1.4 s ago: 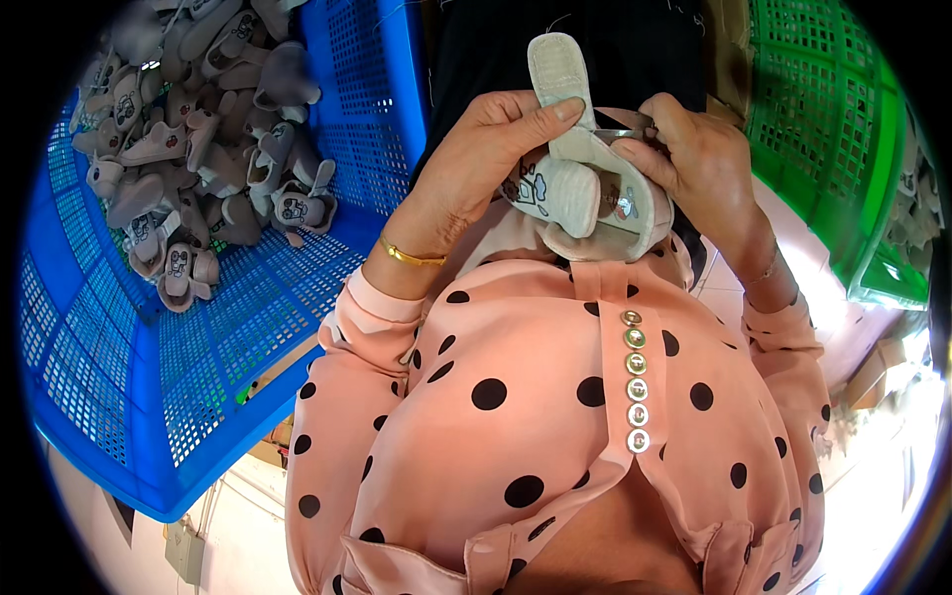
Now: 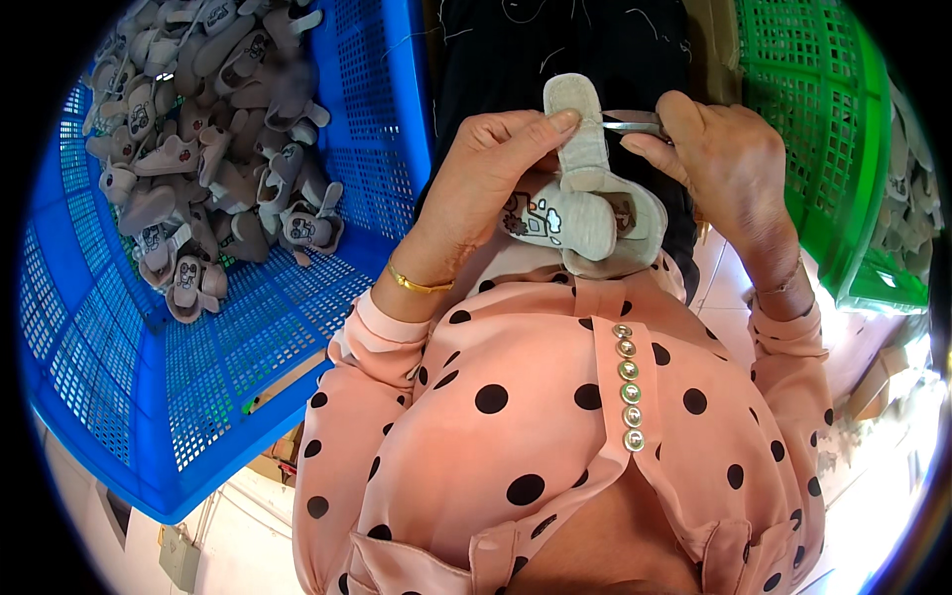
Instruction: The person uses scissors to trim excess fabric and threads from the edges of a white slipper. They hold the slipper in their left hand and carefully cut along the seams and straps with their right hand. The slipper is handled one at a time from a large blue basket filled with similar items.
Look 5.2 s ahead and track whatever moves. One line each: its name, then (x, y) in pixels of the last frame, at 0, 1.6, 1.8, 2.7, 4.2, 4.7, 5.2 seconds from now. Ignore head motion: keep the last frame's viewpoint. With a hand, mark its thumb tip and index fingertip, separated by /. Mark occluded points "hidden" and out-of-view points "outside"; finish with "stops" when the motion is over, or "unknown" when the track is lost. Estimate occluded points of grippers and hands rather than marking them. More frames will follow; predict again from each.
white slipper with tractor print: (588, 216) (588, 223) (588, 224) (590, 218) (610, 187) (612, 183) (601, 184)
small metal scissors: (637, 123) (639, 125) (637, 127) (700, 60) (670, 86) (619, 142) (652, 102)
left hand: (565, 121)/(583, 142) (578, 125)/(582, 161) (578, 128)/(587, 155) (578, 140)/(584, 167) (581, 160)/(574, 145) (573, 138)/(571, 131) (550, 124)/(554, 128)
right hand: (628, 140)/(687, 137) (643, 143)/(694, 138) (643, 145)/(693, 140) (678, 81)/(685, 65) (646, 93)/(643, 114) (614, 159)/(661, 150) (634, 118)/(652, 128)

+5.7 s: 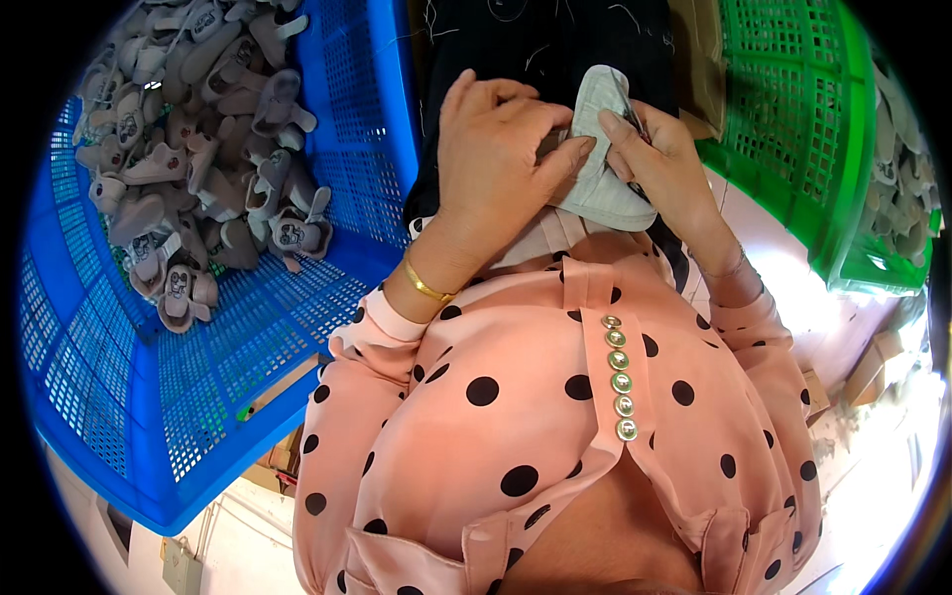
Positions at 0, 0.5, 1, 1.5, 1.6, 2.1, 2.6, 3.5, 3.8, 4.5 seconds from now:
white slipper with tractor print: (601, 178) (603, 180) (604, 170) (595, 115) (597, 124) (590, 149) (603, 173) (606, 176) (606, 173) (574, 185)
small metal scissors: (632, 115) (640, 123) (671, 81) (688, 99) (691, 116) (680, 160) (675, 178) (623, 173) (616, 176) (600, 149)
left hand: (574, 140)/(562, 117) (590, 145)/(573, 119) (576, 130)/(569, 119) (588, 223)/(621, 196) (570, 226)/(606, 186) (607, 215)/(609, 165) (568, 205)/(578, 180) (586, 163)/(573, 162) (582, 155)/(568, 156) (548, 157)/(554, 140)
right hand: (599, 113)/(601, 139) (612, 123)/(613, 141) (648, 89)/(658, 76) (663, 103)/(649, 98) (659, 118)/(652, 105) (651, 178)/(656, 137) (649, 180)/(649, 160) (618, 187)/(659, 188) (609, 186)/(655, 192) (599, 169)/(610, 145)

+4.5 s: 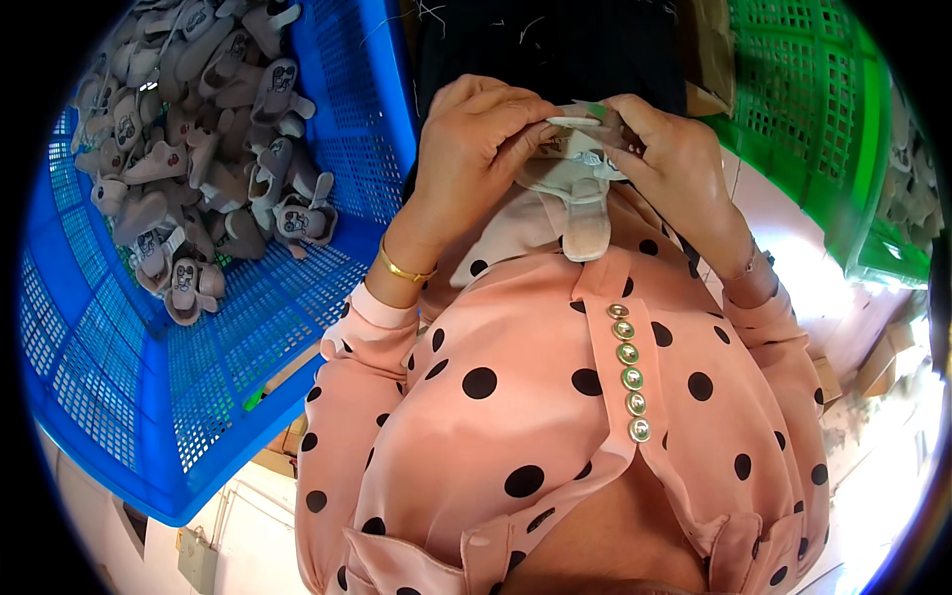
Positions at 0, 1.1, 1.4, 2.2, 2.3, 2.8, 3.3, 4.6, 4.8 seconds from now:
white slipper with tractor print: (574, 161) (568, 211) (572, 212) (583, 206) (584, 207) (579, 195) (561, 113) (598, 158) (601, 151)
small metal scissors: (601, 122) (603, 150) (600, 152) (630, 134) (628, 135) (617, 126) (636, 93) (673, 96) (673, 88)
left hand: (546, 132)/(552, 114) (552, 153)/(566, 153) (556, 156)/(567, 154) (561, 155)/(567, 141) (562, 149)/(563, 133) (560, 160)/(557, 144) (513, 118)/(508, 94) (605, 109)/(611, 90) (607, 113)/(614, 94)
right hand: (601, 143)/(612, 118) (597, 172)/(652, 164) (594, 168)/(649, 163) (602, 150)/(612, 156) (601, 151)/(609, 158) (594, 141)/(604, 145) (596, 93)/(612, 110) (670, 115)/(684, 121) (668, 109)/(680, 119)

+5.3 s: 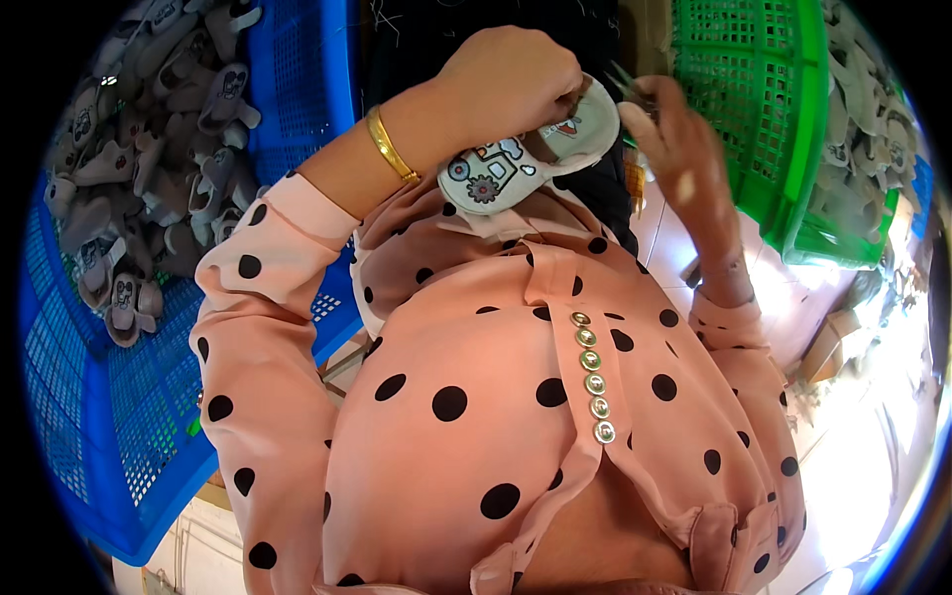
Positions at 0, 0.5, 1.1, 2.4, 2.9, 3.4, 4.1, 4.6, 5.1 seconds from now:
white slipper with tractor print: (533, 152) (525, 151) (543, 154) (548, 164) (545, 167) (524, 158) (514, 135) (500, 140) (508, 161)
small metal scissors: (634, 92) (617, 112) (614, 106) (607, 104) (603, 103) (605, 92) (564, 125) (561, 90) (580, 66)
left hand: (561, 99)/(560, 101) (567, 100)/(554, 93) (567, 111)/(565, 98) (565, 110)/(566, 104) (563, 114)/(565, 108) (520, 116)/(528, 114) (509, 135)/(500, 121) (468, 140)/(467, 116) (502, 145)/(517, 139)
right hand: (616, 110)/(643, 114) (629, 128)/(671, 124) (671, 125)/(661, 119) (656, 133)/(658, 132) (657, 132)/(656, 130) (588, 133)/(607, 92) (535, 140)/(555, 129) (530, 106)/(539, 101) (540, 86)/(549, 75)

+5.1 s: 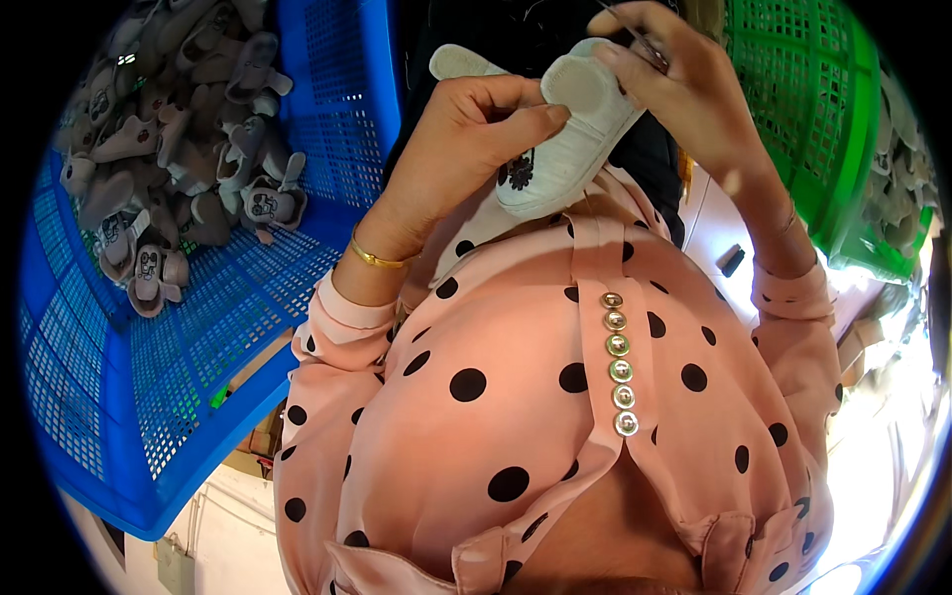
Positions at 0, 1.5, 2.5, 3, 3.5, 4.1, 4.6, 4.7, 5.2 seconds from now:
white slipper with tractor print: (565, 134) (561, 32) (665, 3) outside hidden hidden hidden hidden hidden
small metal scissors: (643, 42) (667, 112) (683, 66) (690, 46) (692, 18) outside (723, 26) (769, 18) (684, 83)
white slipper with strap: (238, 153) (238, 153) (238, 153) (238, 153) (221, 161) (239, 48) outside outside (619, 92)
left hand: (560, 117)/(574, 111) (610, 104)/(612, 59) (671, 108)/(706, 83) (540, 21)/outside (263, 132)/(240, 136) (223, 93)/(229, 87) outside/(579, 2) (598, 90)/(634, 126) (602, 167)/(638, 82)
right hand: (601, 58)/(609, 49) (632, 124)/(644, 43) (683, 57)/(662, 52) (649, 55)/(635, 40) unknown

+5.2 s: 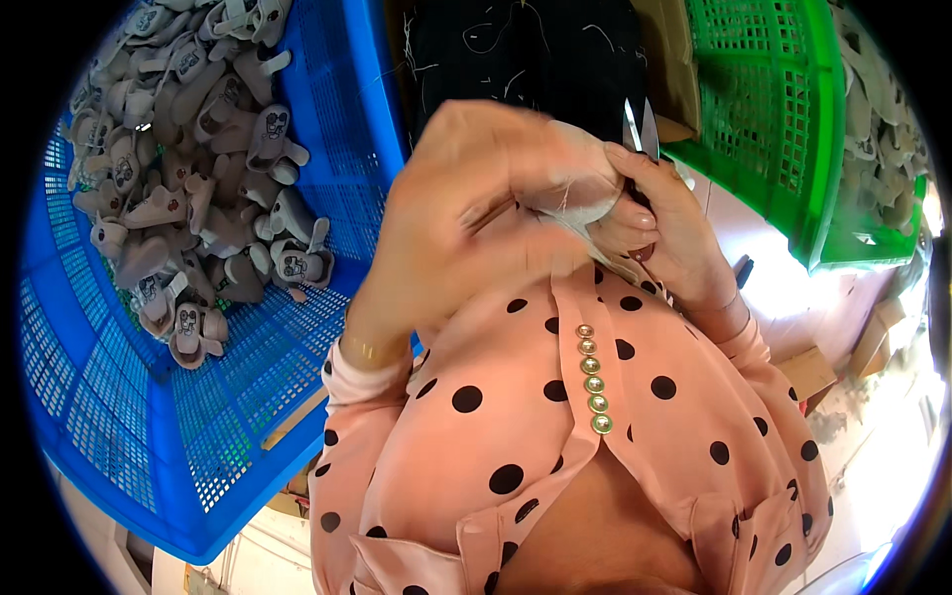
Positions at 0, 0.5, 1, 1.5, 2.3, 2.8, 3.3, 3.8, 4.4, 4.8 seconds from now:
small metal scissors: (641, 146) (610, 161) (602, 134) (624, 144) (584, 152) (638, 135) (647, 121) (638, 134) (638, 136) (636, 142)
white slipper with strap: (580, 176) (555, 176) (567, 182) (564, 188) (573, 192) (588, 191) (583, 181) stops
left hand: (560, 257)/(578, 187) (564, 214)/(576, 129) (567, 217)/(583, 136) (556, 165)/(560, 140) (552, 130)/(552, 114) (574, 208)/(595, 135) (551, 156)/(556, 151) (556, 143)/(556, 123) (565, 157)/(566, 154) (556, 169)/(556, 172)
right hand: (615, 147)/(620, 192) (599, 179)/(640, 168) (601, 149)/(632, 157) (622, 159)/(647, 167) (583, 162)/(623, 163) (604, 165)/(609, 112) (610, 144)/(624, 135) (599, 152)/(619, 136) (600, 151)/(617, 132) (601, 161)/(619, 133)

